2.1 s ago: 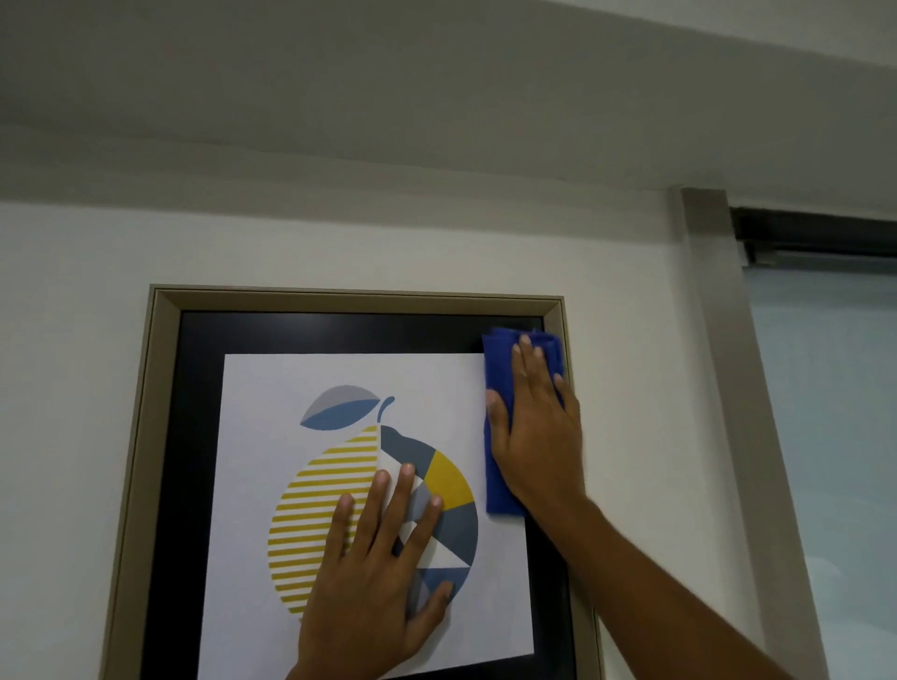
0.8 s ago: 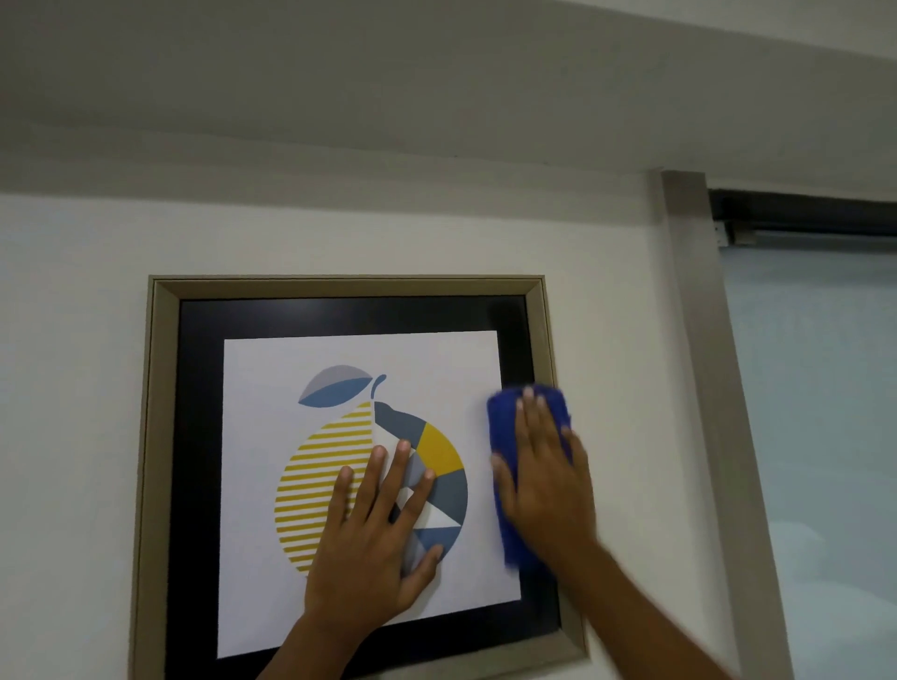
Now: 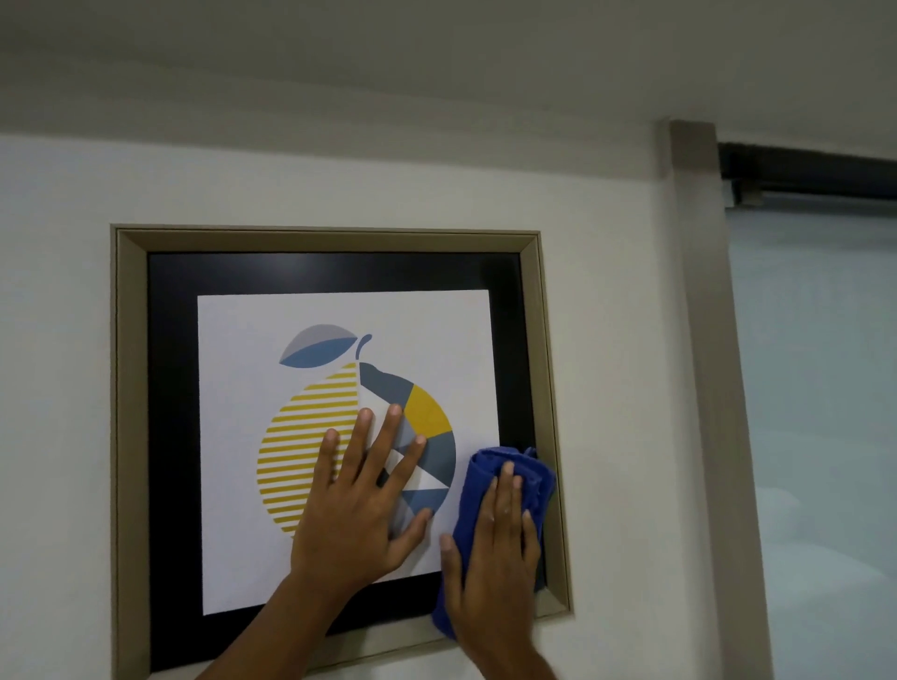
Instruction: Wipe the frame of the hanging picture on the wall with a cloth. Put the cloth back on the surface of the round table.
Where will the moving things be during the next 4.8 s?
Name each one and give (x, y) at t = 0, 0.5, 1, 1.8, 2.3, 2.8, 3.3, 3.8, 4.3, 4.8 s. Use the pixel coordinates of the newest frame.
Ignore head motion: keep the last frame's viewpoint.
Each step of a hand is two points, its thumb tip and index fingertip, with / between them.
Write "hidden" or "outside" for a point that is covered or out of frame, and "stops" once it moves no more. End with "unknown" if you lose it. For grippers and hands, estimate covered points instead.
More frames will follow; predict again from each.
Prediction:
blue folded cloth: (493, 540) (521, 358) (535, 557) (488, 319) (510, 312) (531, 515) (516, 551) (516, 348) (561, 575) outside
left hand: (428, 504)/(413, 430) (428, 506)/(414, 431) (426, 506)/(414, 435) (429, 511)/(414, 436) (431, 516)/(415, 442) (431, 511)/(418, 436) (426, 505)/(417, 431) (429, 504)/(419, 432) (543, 606)/(510, 520) outside
right hand: (458, 528)/(505, 478) (494, 347)/(519, 298) (507, 552)/(532, 493) (460, 303)/(482, 264) (490, 303)/(500, 267) (510, 516)/(523, 462) (495, 547)/(514, 506) (500, 353)/(512, 308) (553, 579)/(550, 529) outside

